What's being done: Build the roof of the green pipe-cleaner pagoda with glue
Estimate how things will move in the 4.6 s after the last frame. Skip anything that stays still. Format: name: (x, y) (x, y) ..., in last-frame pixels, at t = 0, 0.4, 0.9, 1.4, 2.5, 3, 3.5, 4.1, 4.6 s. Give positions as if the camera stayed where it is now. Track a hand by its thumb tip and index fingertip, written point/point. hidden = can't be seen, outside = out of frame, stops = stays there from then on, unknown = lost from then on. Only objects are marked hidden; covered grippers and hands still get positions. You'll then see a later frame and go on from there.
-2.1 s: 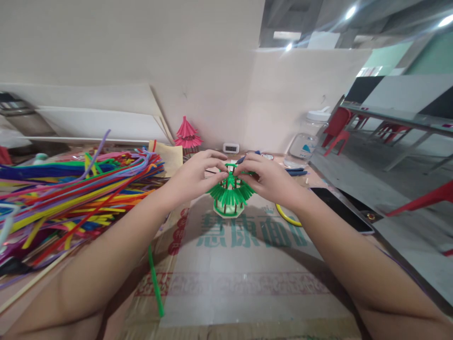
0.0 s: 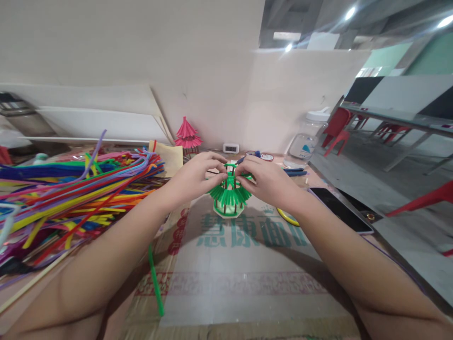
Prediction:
red and yellow scissors: (285, 214) (285, 214) (285, 214) (285, 214) (280, 196) (292, 188) (265, 173) (272, 170) (283, 171)
green pipe cleaner: (231, 177) (231, 176) (237, 169) (239, 168) (255, 146) (249, 126) (275, 155) (275, 164) (264, 192)
left hand: (227, 175)/(226, 177) (226, 175)/(227, 178) (233, 171)/(244, 167) (242, 175)/(251, 171) (234, 148)/(227, 158) (216, 130)/(214, 145) (233, 159)/(230, 166) (236, 160)/(237, 163) (220, 145)/(220, 149)
right hand: (239, 177)/(237, 179) (239, 178)/(236, 178) (242, 167)/(238, 171) (252, 159)/(246, 162) (283, 201)/(280, 193) (289, 207)/(278, 186) (270, 203)/(248, 185) (272, 198)/(254, 185) (268, 178)/(274, 181)

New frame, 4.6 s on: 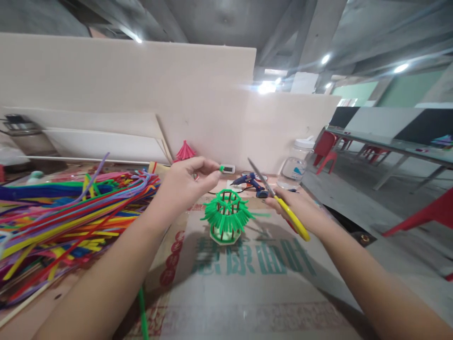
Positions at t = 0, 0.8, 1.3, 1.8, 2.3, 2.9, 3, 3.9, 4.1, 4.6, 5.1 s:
green pipe-cleaner pagoda: (226, 216) (226, 216) (226, 215) (236, 228) (235, 231) (233, 229) (233, 229) (227, 219) (225, 217) (231, 224) (232, 228)
red and yellow scissors: (276, 199) (268, 223) stops
blue hot glue gun: (248, 180) (247, 179) (245, 179) (276, 172) (277, 172) (274, 175) (274, 176) (272, 178) stops
left hand: (219, 174)/(219, 177) (211, 191)/(210, 185) (222, 218)/(222, 195) (226, 242)/(229, 213) (227, 245)/(228, 213) (223, 237)/(227, 214) (223, 236)/(227, 213) (227, 223)/(217, 209) (225, 217)/(214, 208) (225, 232)/(222, 212) (225, 236)/(226, 213)
right hand: (263, 201)/(270, 204) (257, 186)/(258, 176) (246, 184)/(248, 181) (265, 180)/(262, 182) (268, 185)/(264, 184) (265, 186)/(262, 187) (265, 187)/(262, 188) (261, 188)/(259, 189) stops

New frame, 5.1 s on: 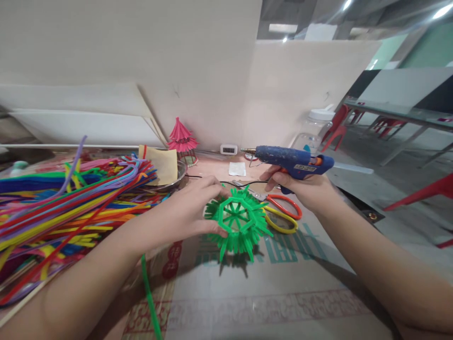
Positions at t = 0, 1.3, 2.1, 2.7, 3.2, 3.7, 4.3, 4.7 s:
green pipe-cleaner pagoda: (236, 221) (235, 226) (236, 224) (237, 221) (237, 223) (236, 228) (232, 209) (227, 203)
blue hot glue gun: (294, 162) (287, 165) (284, 168) (284, 167) (287, 169) (286, 167) (304, 163) (287, 178)
left hand: (229, 230)/(228, 204) (215, 221)/(227, 203) (210, 217)/(227, 204) (221, 224)/(227, 201) (221, 223)/(228, 203) (213, 223)/(228, 207) (224, 214)/(222, 192) (226, 200)/(223, 185)
right hand: (270, 173)/(267, 177) (265, 178)/(264, 180) (262, 180)/(263, 181) (263, 179)/(262, 182) (263, 180)/(262, 182) (263, 179)/(263, 182) (276, 178)/(274, 177) (275, 190)/(276, 195)

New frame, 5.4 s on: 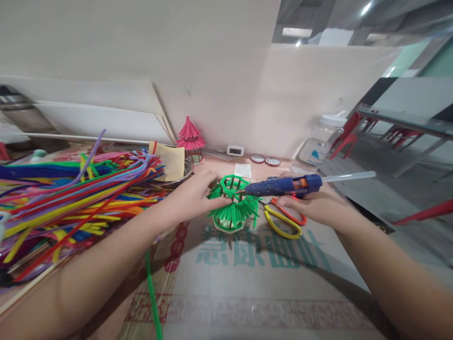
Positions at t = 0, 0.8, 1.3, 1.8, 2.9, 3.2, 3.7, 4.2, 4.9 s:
blue hot glue gun: (284, 186) (283, 187) (293, 177) (286, 180) (283, 182) (290, 170) (263, 156) (258, 163) (269, 164)
left hand: (232, 200)/(226, 188) (232, 200)/(228, 185) (229, 199)/(227, 184) (229, 197)/(221, 186) (227, 198)/(223, 182) (225, 197)/(223, 182) (221, 196)/(222, 178) (204, 168)/(208, 168) (232, 174)/(230, 174)
right hand: (270, 199)/(276, 196) (266, 199)/(280, 197) (280, 190)/(276, 194) (274, 191)/(272, 187) (272, 193)/(270, 189) (280, 179)/(279, 191) (259, 162)/(262, 163) (260, 169)/(262, 165) (269, 159)/(264, 164)

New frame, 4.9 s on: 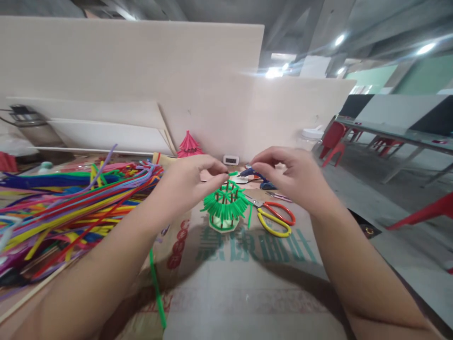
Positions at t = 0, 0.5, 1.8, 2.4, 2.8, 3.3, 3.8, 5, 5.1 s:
short green pipe-cleaner piece: (232, 174) (234, 184) (228, 191) (228, 193) (228, 192) (231, 190) stops
left hand: (226, 176)/(225, 177) (233, 187)/(230, 187) (227, 202)/(225, 198) (227, 202)/(227, 201) (227, 203)/(229, 199) (225, 201)/(224, 195) (230, 187)/(232, 184) (230, 192)/(230, 193) (231, 193)/(230, 193)
right hand: (254, 164)/(252, 168) (238, 183)/(240, 188) (235, 188)/(235, 193) (232, 187)/(232, 194) (231, 189)/(231, 195) (240, 201)/(245, 206) (240, 192)/(233, 192) stops

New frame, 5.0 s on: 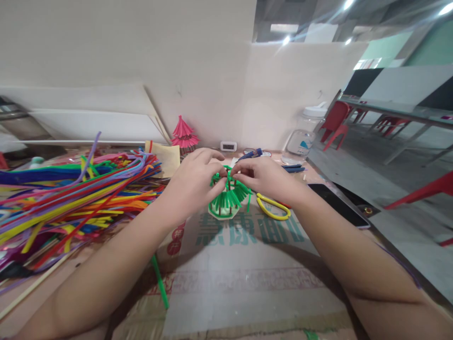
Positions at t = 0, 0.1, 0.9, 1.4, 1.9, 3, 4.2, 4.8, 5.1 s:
left hand: (225, 178)/(225, 179) (226, 178)/(225, 179) (225, 182)/(228, 165) (222, 191)/(230, 163) (224, 190)/(233, 164) (227, 192)/(235, 162) (223, 212)/(223, 194) stops
right hand: (237, 177)/(229, 179) (237, 177)/(229, 180) (239, 175)/(230, 177) (230, 177)/(223, 178) (228, 180)/(224, 181) (253, 147)/(264, 160) (249, 156)/(238, 157) (241, 181)/(229, 179) (240, 180)/(228, 180)

